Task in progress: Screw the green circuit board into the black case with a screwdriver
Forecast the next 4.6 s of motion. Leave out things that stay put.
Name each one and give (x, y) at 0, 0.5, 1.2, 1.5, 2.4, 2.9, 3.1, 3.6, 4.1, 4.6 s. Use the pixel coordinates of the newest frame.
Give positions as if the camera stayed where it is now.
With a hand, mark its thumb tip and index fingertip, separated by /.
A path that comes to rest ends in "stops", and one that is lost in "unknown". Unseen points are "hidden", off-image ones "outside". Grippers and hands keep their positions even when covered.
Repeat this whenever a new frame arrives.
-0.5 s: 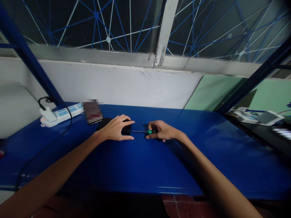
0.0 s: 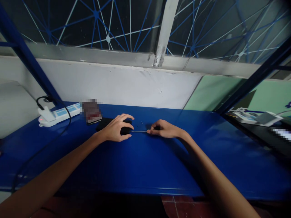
left hand: (131, 135)/(134, 130) (133, 131)/(135, 133) stops
right hand: (147, 133)/(154, 136) (146, 132)/(151, 133) (146, 137)/(150, 132) (147, 134)/(153, 137) (148, 135)/(154, 137) (146, 137)/(155, 137) (146, 137)/(154, 137) (149, 133)/(154, 136) (149, 133)/(152, 136) (149, 136)/(150, 131)

